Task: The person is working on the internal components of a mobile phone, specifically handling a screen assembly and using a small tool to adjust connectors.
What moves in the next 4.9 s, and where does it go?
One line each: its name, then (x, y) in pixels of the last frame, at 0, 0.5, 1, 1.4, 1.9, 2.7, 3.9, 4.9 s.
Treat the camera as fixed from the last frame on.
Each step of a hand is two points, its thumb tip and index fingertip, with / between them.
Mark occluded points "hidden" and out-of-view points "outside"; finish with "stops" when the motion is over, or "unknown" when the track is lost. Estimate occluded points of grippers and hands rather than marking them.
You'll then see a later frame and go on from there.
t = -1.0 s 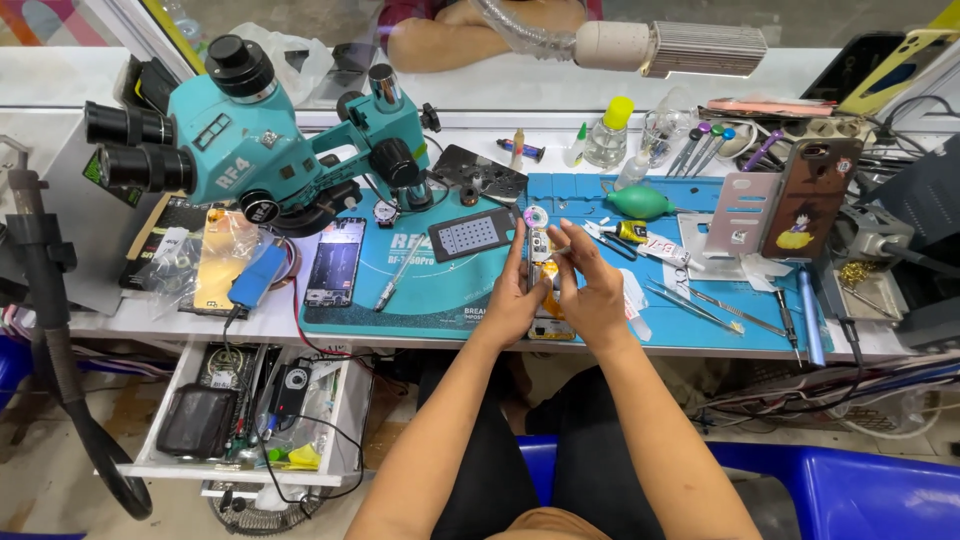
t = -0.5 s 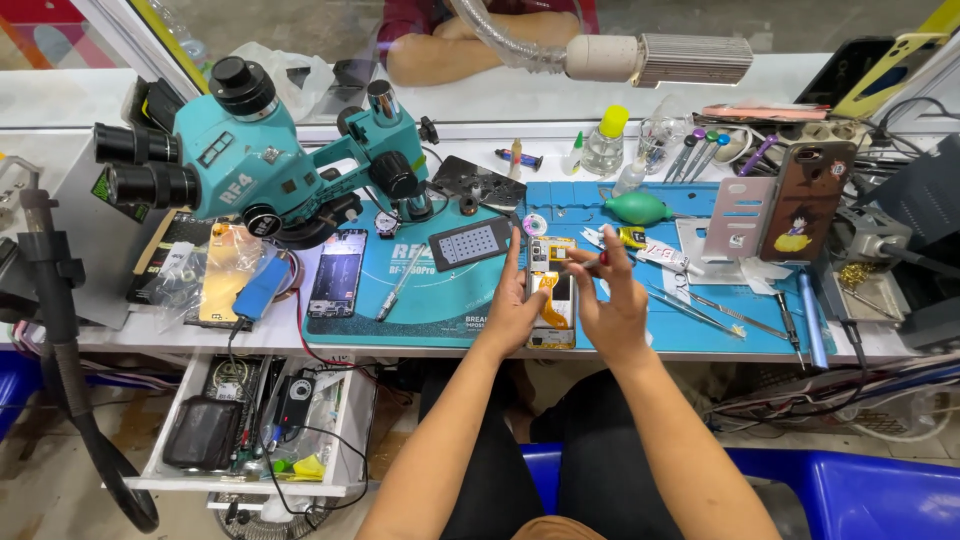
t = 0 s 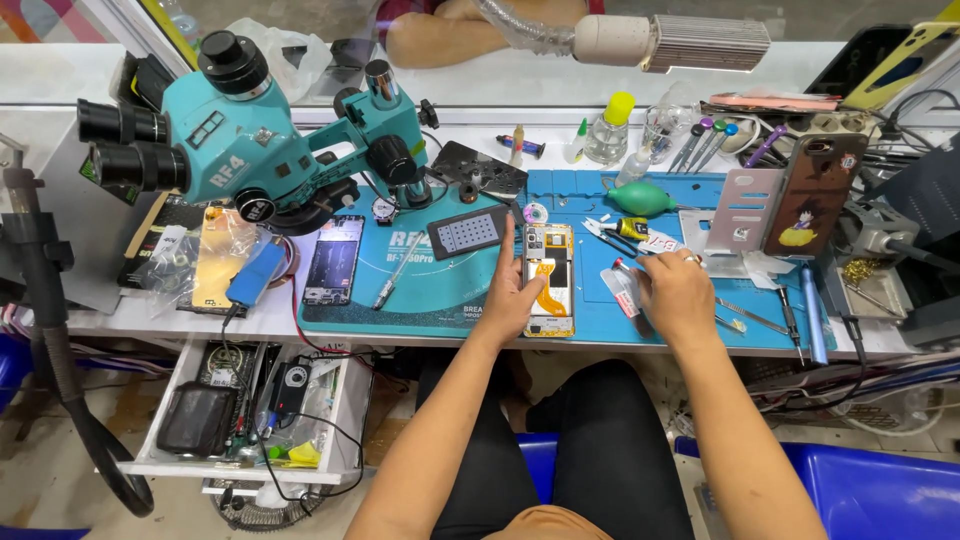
opened phone with orange flex cable: (549, 280) (553, 283) (550, 286) (550, 287) (546, 286) (522, 262) (533, 259) (547, 291)
green rubber air blower: (641, 199) (638, 186) (602, 233) (576, 218) (618, 215) (666, 205) stops
small black phone component: hidden hidden hidden hidden hidden (568, 314) (521, 234) (542, 248)
left hand: (545, 284)/(509, 217) (547, 287)/(513, 218) (545, 286)/(511, 220) (545, 287)/(513, 219) (540, 287)/(503, 221) (520, 259)/(476, 219) (512, 249)/(514, 224) (544, 261)/(555, 252)
right hand: (639, 268)/(641, 261) (639, 203)/(642, 171) (676, 202)/(583, 222) (650, 176)/(576, 211) (696, 178)/(631, 198) (574, 319)/(570, 300) (526, 242)/(524, 237) (569, 275)/(546, 256)

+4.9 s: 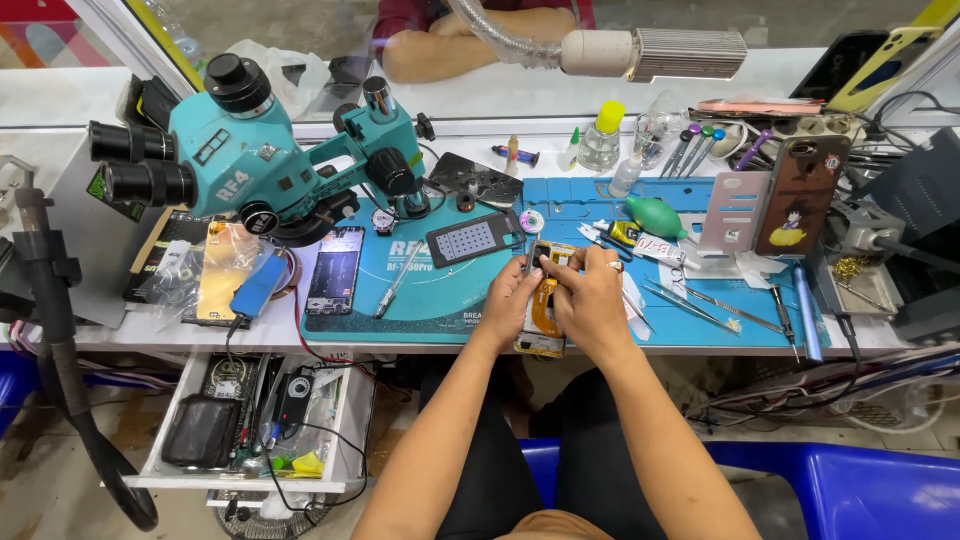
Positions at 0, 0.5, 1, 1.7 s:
opened phone with orange flex cable: (546, 300) (552, 320) (553, 319) (512, 323)
small black phone component: (540, 258) (551, 275) (552, 276) (485, 282)
left hand: (541, 271)/(552, 262) (560, 283)/(565, 283) (560, 283)/(565, 284) (486, 294)/(496, 293)
right hand: (567, 284)/(544, 266) (560, 262)/(549, 255) (555, 269)/(547, 257) (581, 305)/(580, 273)

